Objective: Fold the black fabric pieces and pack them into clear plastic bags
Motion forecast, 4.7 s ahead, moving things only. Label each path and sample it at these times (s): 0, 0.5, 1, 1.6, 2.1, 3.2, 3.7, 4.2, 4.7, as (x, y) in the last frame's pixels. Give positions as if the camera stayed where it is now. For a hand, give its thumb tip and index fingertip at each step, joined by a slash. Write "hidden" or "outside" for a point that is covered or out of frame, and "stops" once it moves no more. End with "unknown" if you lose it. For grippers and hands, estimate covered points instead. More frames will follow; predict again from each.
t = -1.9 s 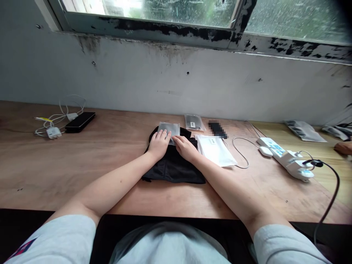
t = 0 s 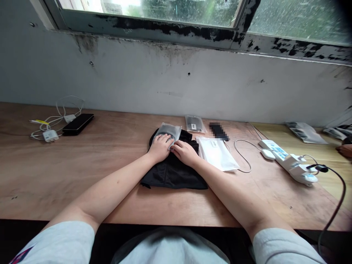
frosted plastic bag: (169, 133) (168, 132) (168, 132) (170, 135) (176, 135) (171, 133) (173, 133) (178, 136) (177, 136)
left hand: (170, 147)/(174, 141) (171, 146)/(175, 139) (171, 146)/(175, 140) (170, 144)/(177, 141) (165, 138)/(169, 136) (160, 132)/(161, 132) (163, 134)/(159, 131) (162, 137)/(160, 133) (161, 135)/(159, 125)
right hand: (173, 150)/(171, 149) (175, 148)/(172, 148) (176, 148)/(171, 146) (177, 145)/(175, 144) (189, 138)/(187, 138) (188, 138)/(186, 139) (188, 135)/(190, 137) (189, 134)/(195, 133) (194, 129)/(194, 129)

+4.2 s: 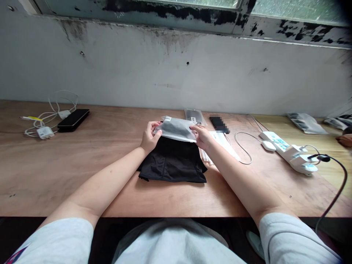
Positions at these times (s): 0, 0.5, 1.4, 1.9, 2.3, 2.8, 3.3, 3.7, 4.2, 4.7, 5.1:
frosted plastic bag: (177, 129) (176, 129) (216, 119) (216, 147) (213, 148) hidden hidden hidden hidden hidden hidden
black fabric piece: hidden hidden (173, 136) (169, 141) (171, 145) (172, 145) (168, 144) (166, 131) (174, 146) (173, 158) (172, 158)
left hand: (161, 131)/(159, 126) (160, 129)/(157, 119) (165, 135)/(167, 126) (161, 131)/(162, 138) (172, 136)/(166, 143) (171, 147)/(168, 147) (169, 144)/(168, 144) (164, 124)/(162, 124) (139, 100)/(143, 98) (173, 141)/(173, 134) (179, 151)/(174, 138)
right hand: (189, 127)/(195, 126) (193, 121)/(194, 121) (236, 112)/(236, 107) (211, 140)/(212, 133) (204, 139)/(207, 134) (177, 139)/(178, 141) (169, 143)/(172, 135) (179, 135)/(179, 132) (215, 119)/(217, 110) (189, 138)/(188, 131) (199, 126)/(200, 125)

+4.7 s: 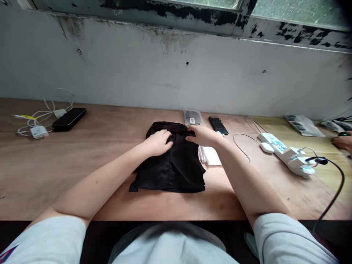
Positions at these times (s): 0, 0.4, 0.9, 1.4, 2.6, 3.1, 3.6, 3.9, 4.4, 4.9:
frosted plastic bag: (193, 118) (192, 118) (191, 115) (180, 128) (172, 126) (180, 130) (187, 111) (218, 119) (215, 147) (210, 150)
black fabric piece: hidden hidden hidden hidden hidden hidden (179, 141) (179, 141) (179, 144) (176, 148)
left hand: (172, 143)/(171, 135) (178, 153)/(173, 139) (177, 152)/(173, 139) (170, 140)/(171, 126) (160, 128)/(157, 123) (173, 144)/(169, 127) unknown
right hand: (187, 139)/(187, 132) (198, 127)/(199, 126) (196, 123)/(197, 118) (177, 140)/(171, 137) (190, 127)/(192, 126) (194, 115)/(190, 124) (210, 106)/(206, 105) (238, 111)/(238, 104) (214, 138)/(215, 133) (200, 142)/(199, 133)

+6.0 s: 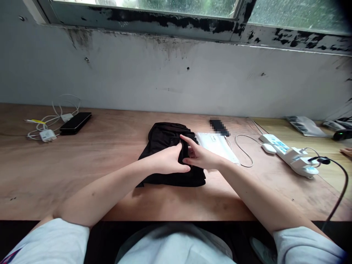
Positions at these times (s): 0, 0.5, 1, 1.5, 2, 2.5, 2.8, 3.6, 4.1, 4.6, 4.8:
black fabric piece: (183, 153) (175, 127) (178, 125) (171, 153) (173, 158) stops
stack of empty plastic bags: (217, 148) (217, 148) (217, 148) (217, 148) (212, 153) (212, 151) (212, 144) (174, 133) stops
left hand: (190, 167)/(189, 150) (178, 131)/(177, 124) (161, 119)/(163, 118) (151, 118)/(153, 116) (172, 144)/(168, 135) (172, 144)/(168, 135) (171, 142)/(167, 134) (163, 130)/(161, 125) (158, 127)/(155, 125) (161, 126)/(159, 129) (159, 122)/(152, 116)
right hand: (185, 160)/(181, 135) (175, 131)/(174, 117) (192, 122)/(190, 114) (195, 121)/(193, 116) (198, 144)/(204, 143) (199, 142)/(201, 141) (205, 133)/(205, 130) (176, 138)/(180, 127) (186, 131)/(189, 128) (185, 130)/(186, 129) (186, 128)/(189, 129)

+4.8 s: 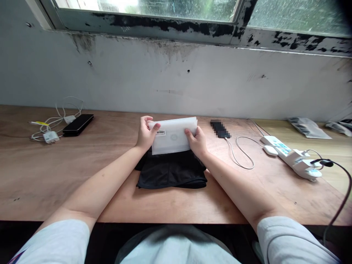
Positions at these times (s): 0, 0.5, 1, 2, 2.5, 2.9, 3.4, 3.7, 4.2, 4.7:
black fabric piece: (172, 167) (172, 167) (178, 158) (198, 155) (207, 154) (207, 154) (207, 154) (207, 153) (198, 157) (188, 156)
pile of black fabric pieces: (172, 171) (172, 171) (177, 162) (194, 158) (211, 155) stops
stack of empty plastic bags: (174, 136) (165, 135) (138, 129) (162, 148) (160, 149) (157, 149) (154, 148) stops
left hand: (160, 124)/(153, 118) (162, 127)/(158, 126) (139, 124)/(137, 121) (159, 142)/(153, 135) (176, 152)/(175, 145) (174, 150)/(172, 147) (170, 149)/(171, 141) (170, 149)/(171, 142) (184, 151)/(179, 137) (168, 158)/(169, 158)
right hand: (187, 129)/(189, 131) (185, 127)/(185, 129) (175, 156)/(174, 141) unknown

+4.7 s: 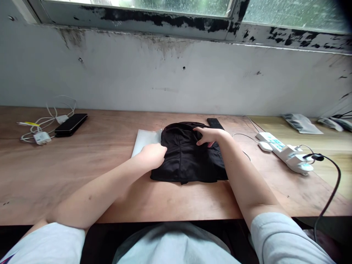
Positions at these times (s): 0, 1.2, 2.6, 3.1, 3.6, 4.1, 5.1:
black fabric piece: (184, 154) (180, 146) (182, 138) (183, 135) (172, 138) (175, 141) (169, 142)
left hand: (164, 157)/(166, 156) (198, 167)/(195, 171) (171, 153)/(178, 145) (168, 142)/(169, 135) (163, 138)/(162, 125) (169, 148)/(171, 140) (162, 147)/(168, 145)
right hand: (198, 144)/(194, 129) (189, 128)/(191, 125) (203, 116)/(202, 115) (201, 125)/(201, 124) (170, 144)/(165, 138) (179, 137)/(185, 136) (165, 152)/(166, 139)

